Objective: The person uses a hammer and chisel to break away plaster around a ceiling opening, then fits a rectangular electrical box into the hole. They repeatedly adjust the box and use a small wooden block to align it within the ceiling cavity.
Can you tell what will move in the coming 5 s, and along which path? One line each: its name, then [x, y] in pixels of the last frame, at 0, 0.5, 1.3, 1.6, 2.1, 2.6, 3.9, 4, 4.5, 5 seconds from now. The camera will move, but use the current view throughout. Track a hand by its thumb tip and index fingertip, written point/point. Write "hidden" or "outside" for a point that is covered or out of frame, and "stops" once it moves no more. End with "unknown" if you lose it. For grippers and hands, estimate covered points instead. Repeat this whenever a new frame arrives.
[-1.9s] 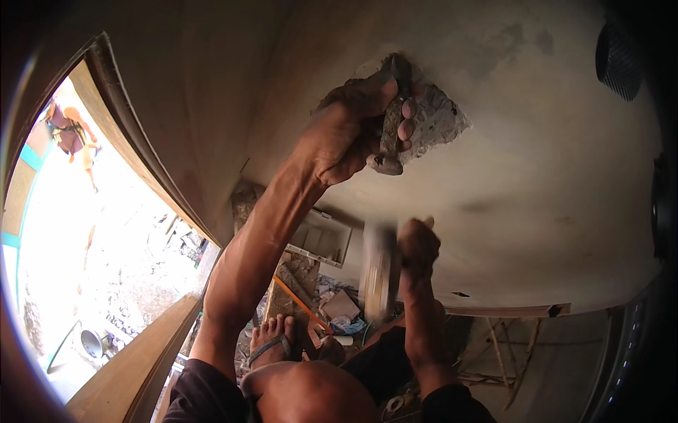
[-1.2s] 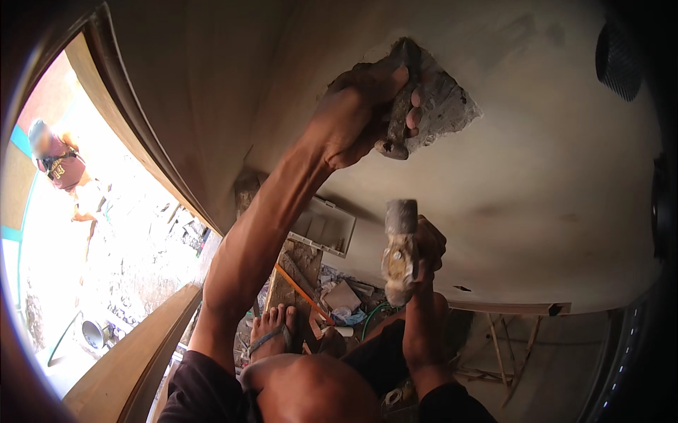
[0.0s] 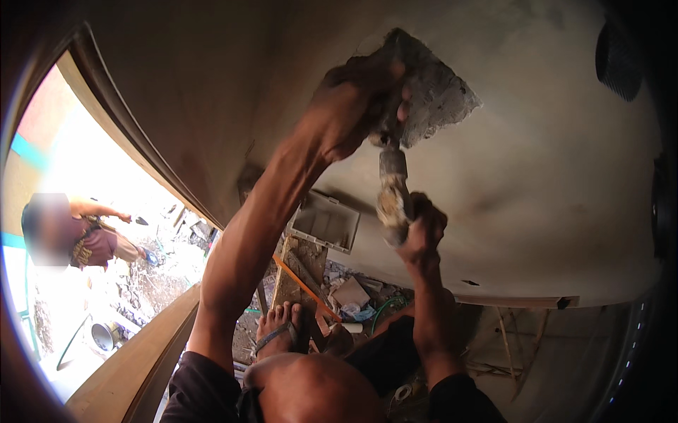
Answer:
ball-peen hammer with wooden handle: [395, 201] [368, 227] [346, 235] [334, 245] [377, 231] [355, 211] [364, 215] [363, 160] [341, 152] [367, 197]
steel chisel: [391, 112] [347, 114] [347, 116] [353, 115] [375, 125] [367, 107] [358, 94] [358, 95] [357, 102] [357, 110]
left hand: [402, 67]/[409, 74] [372, 63]/[377, 82] [369, 60]/[373, 83] [370, 59]/[373, 82] [380, 74]/[384, 99] [367, 59]/[377, 76] [365, 75]/[367, 65] [365, 70]/[367, 59] [363, 68]/[367, 57] [351, 114]/[357, 96]
right hand: [394, 198]/[406, 203] [361, 232]/[378, 227] [355, 239]/[373, 232] [350, 236]/[368, 229] [356, 236]/[380, 231] [344, 213]/[363, 206] [350, 194]/[373, 183] [354, 172]/[369, 175] [343, 170]/[356, 166] [346, 210]/[374, 203]

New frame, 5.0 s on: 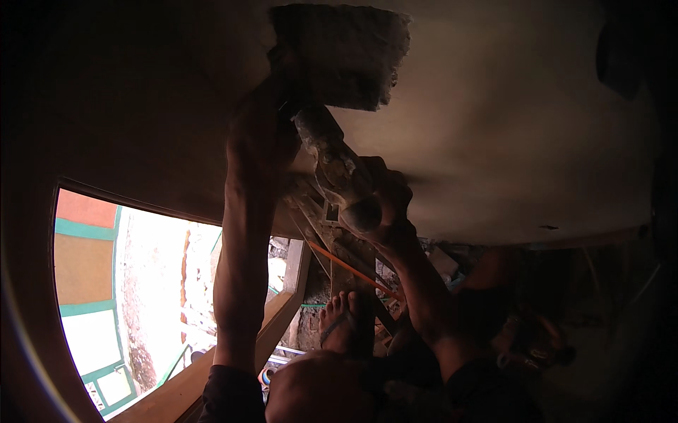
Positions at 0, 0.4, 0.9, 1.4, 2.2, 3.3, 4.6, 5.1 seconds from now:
ball-peen hammer with wooden handle: [341, 173] [383, 206] [354, 174] [315, 146] [353, 176] [338, 170] [337, 157] [359, 115]
steel chisel: [305, 92] [307, 98] [305, 89] [311, 95] [320, 105] [301, 100] hidden hidden
left hand: [298, 99]/[299, 80] [293, 80]/[290, 52] [305, 79]/[299, 49] [270, 55]/[283, 50] [279, 85]/[294, 81] [303, 87]/[300, 69] [293, 78]/[301, 70] [306, 65]/[305, 55]
right hand: [326, 194]/[349, 177] [337, 202]/[346, 177] [334, 172]/[349, 168] [323, 154]/[331, 149] [325, 197]/[336, 176] [328, 176]/[339, 170] [333, 172]/[339, 159] [355, 149]/[355, 136]

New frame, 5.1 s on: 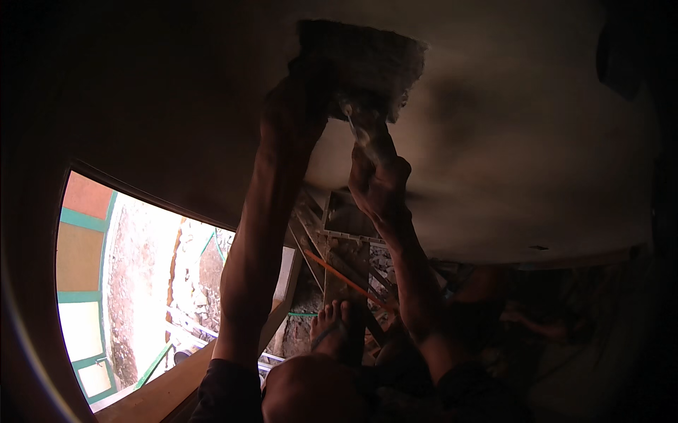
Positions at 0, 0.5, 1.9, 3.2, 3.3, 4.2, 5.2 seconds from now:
ball-peen hammer with wooden handle: [370, 131] [403, 177] [318, 140] [428, 176] [433, 177] [436, 178] [466, 214]
steel chisel: hidden hidden hidden [378, 110] [383, 109] [398, 92] [409, 91]
left hand: [323, 79]/[323, 68] [297, 48]/[317, 54] [281, 33]/[297, 33] [379, 57]/[382, 71] [382, 56]/[385, 70] [392, 42]/[394, 52] [392, 33]/[399, 37]
right hand: [364, 163]/[365, 152] [375, 172]/[377, 161] [315, 153]/[335, 154] [405, 173]/[402, 188] [410, 175]/[405, 198] [416, 172]/[402, 196] [448, 188]/[417, 196]

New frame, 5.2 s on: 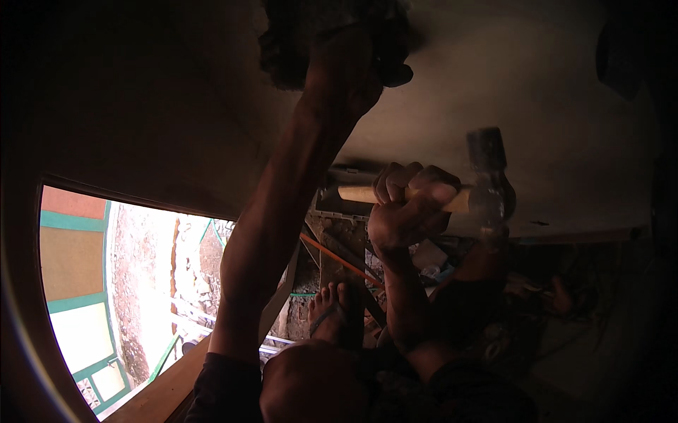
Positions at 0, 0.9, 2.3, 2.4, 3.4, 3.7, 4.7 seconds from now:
ball-peen hammer with wooden handle: [458, 199] [423, 157] [230, 270] [224, 270] [254, 276] [248, 273] [266, 270]
steel chisel: [394, 70] hidden hidden hidden hidden [190, 250] [226, 246]
left hand: [373, 11]/[381, 15] [340, 50]/[341, 46] [187, 235]/[183, 221] [185, 236]/[182, 222] [217, 238]/[218, 232] [204, 237]/[206, 226] [246, 234]/[236, 226]
right hand: [437, 173]/[406, 180] [407, 143]/[395, 173] [266, 100]/[293, 75] [266, 101]/[291, 76] [233, 94]/[229, 75] [250, 87]/[256, 69] [279, 82]/[289, 71]

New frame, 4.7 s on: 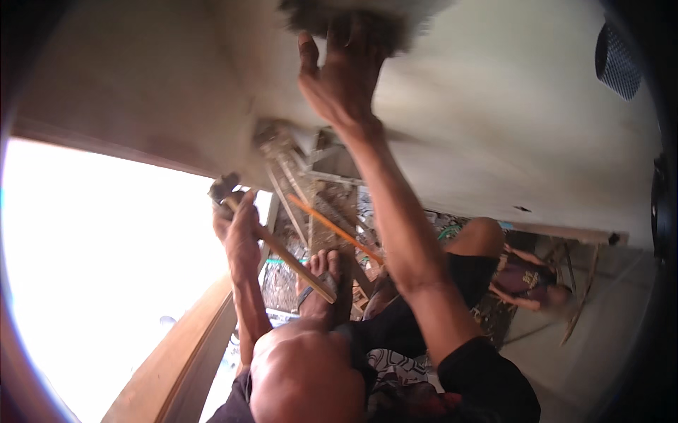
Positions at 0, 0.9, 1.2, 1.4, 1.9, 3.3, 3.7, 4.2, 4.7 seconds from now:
ball-peen hammer with wooden handle: [267, 237] [261, 247] [257, 256] [262, 258] [264, 249] [316, 103] [321, 94] [328, 89] [332, 86]
steel chisel: [225, 207] [243, 208] [235, 211] [242, 208] [244, 203] hidden hidden hidden hidden
rectangular plastic electrical box: [337, 157] [350, 156] [360, 161] [376, 173] [363, 198] [371, 2] stops
left hand: [249, 196]/[237, 185] [263, 203]/[249, 191] [255, 206]/[241, 195] [247, 196]/[253, 198] [267, 203]/[252, 191] [302, 35]/[268, 33] [297, 30]/[261, 21] [291, 28]/[267, 25] [301, 41]/[277, 34]
right hand: [322, 32]/[334, 24] [351, 140]/[345, 125] [374, 155]/[370, 146] [385, 176]/[379, 167] [383, 186]/[379, 172] [400, 24]/[429, 2] [410, 38]/[427, 3] [429, 23]/[460, 1] [420, 19]/outside

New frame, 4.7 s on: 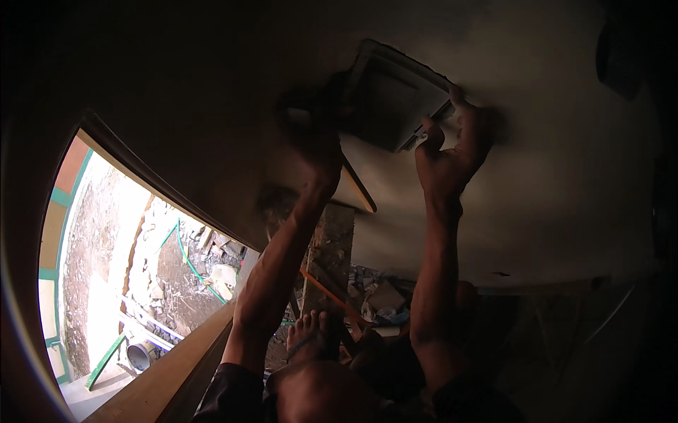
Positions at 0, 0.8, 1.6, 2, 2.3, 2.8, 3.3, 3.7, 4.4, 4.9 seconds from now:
ball-peen hammer with wooden handle: [345, 165] [333, 157] [327, 150] [332, 155] [332, 163] [337, 162] [322, 157] [339, 160] [358, 161] [361, 164]
rectangular plastic electrical box: [396, 97] [403, 82] [407, 95] [399, 93] [389, 88] [374, 87] [357, 81] [376, 86] [393, 93] [395, 81]
left hand: [325, 118]/[306, 106] [316, 95]/[286, 82] [306, 113]/[261, 94] [323, 94]/[280, 80] [315, 93]/[275, 78] [296, 88]/[279, 73] [297, 89]/[279, 66] [309, 82]/[287, 73] [330, 101]/[309, 92] [351, 70]/[298, 70]
right hand: [431, 116]/[453, 86] [442, 117]/[444, 95] [409, 139]/[438, 94] [402, 137]/[432, 94] [397, 137]/[426, 95] [411, 109]/[424, 84] [410, 80]/[415, 60] [436, 79]/[438, 68] [438, 87]/[456, 74] [428, 45]/[423, 36]

